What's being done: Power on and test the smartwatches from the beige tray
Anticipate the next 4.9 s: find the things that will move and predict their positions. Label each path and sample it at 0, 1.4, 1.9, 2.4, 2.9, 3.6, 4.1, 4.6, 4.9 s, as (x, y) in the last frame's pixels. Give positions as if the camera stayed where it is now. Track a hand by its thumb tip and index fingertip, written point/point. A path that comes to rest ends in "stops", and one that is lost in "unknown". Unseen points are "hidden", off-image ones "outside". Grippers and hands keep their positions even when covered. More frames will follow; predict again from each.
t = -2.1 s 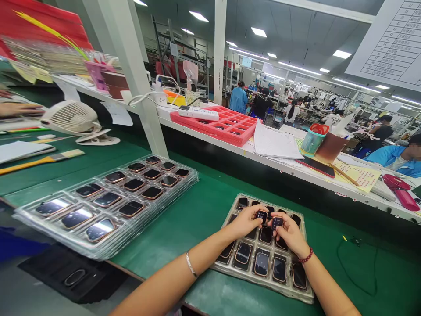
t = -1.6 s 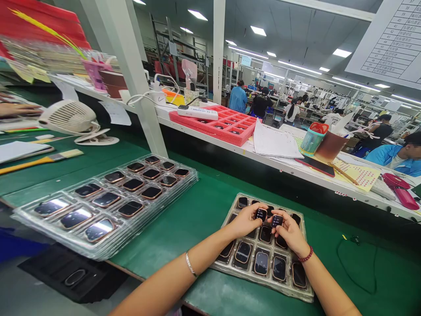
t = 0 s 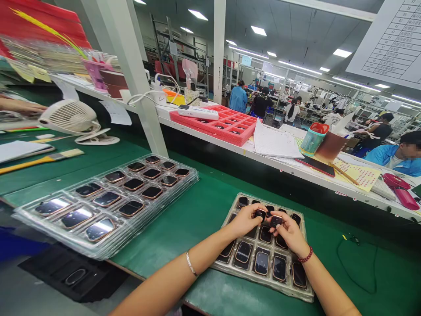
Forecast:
right hand: (275, 225)/(271, 214) (275, 227)/(272, 213) (275, 225)/(272, 213) (275, 225)/(271, 214) (276, 222)/(272, 215) (276, 224)/(273, 213) (274, 226)/(272, 216) (277, 221)/(274, 219) (279, 220)/(275, 221)

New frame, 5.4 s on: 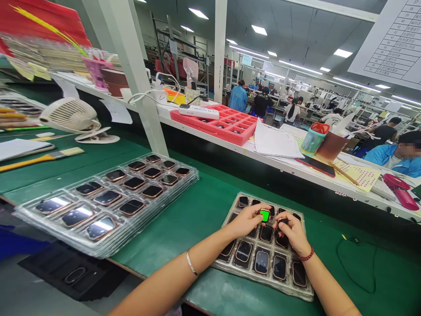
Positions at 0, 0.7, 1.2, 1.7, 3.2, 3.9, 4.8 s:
rose-gold smartwatch: (264, 215) (263, 215) (261, 214) (261, 206) (263, 216) stops
rose-gold smartwatch: (281, 226) (278, 220) (278, 220) (282, 212) (280, 222) stops
left hand: (264, 218)/(272, 209) (263, 222)/(272, 209) (261, 222)/(271, 209) (260, 200)/(265, 204) (262, 225)/(272, 211) stops
right hand: (278, 222)/(276, 220) (277, 229)/(274, 213) (276, 226)/(274, 211) (289, 210)/(277, 212) (275, 225)/(275, 217) stops

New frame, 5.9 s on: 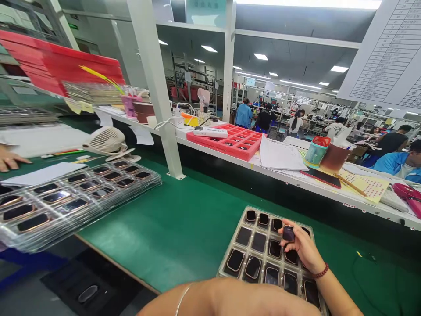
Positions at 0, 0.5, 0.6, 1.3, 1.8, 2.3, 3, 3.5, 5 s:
rose-gold smartwatch: hidden (275, 222) (275, 228) (275, 233) (248, 267) (274, 230) (269, 228) (272, 223) (274, 228)
rose-gold smartwatch: (288, 233) (292, 236) (292, 237) (298, 241) (355, 291) (315, 256) (287, 232) (286, 227) (283, 232)
right hand: (294, 227)/(285, 222) outside/(310, 309) unknown

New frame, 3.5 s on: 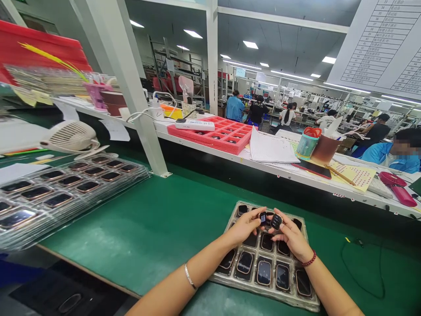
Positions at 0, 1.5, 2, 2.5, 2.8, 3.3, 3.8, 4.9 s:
rose-gold smartwatch: (263, 218) (265, 223) (261, 223) (244, 226) (234, 228) stops
rose-gold smartwatch: (276, 221) (273, 226) (274, 228) (250, 239) stops
rose-gold smartwatch: (266, 241) (266, 241) (266, 241) (267, 242) (267, 242) (261, 219) (267, 220) (266, 224)
rose-gold smartwatch: (284, 248) (284, 248) (284, 248) (283, 247) (283, 246) (282, 226) (281, 223) (282, 230)
left hand: (264, 222)/(268, 209) (266, 226)/(268, 217) (263, 227)/(267, 219) (245, 223)/(247, 224) (270, 245)/(271, 234) (266, 220)/(268, 215) (270, 219)/(273, 211) (269, 219)/(273, 219)
right hand: (279, 225)/(275, 211) (274, 229)/(271, 217) (274, 230)/(272, 222) (258, 229)/(257, 233) (284, 242)/(285, 241) (280, 223)/(278, 218) (285, 223)/(279, 215) (282, 224)/(276, 223)

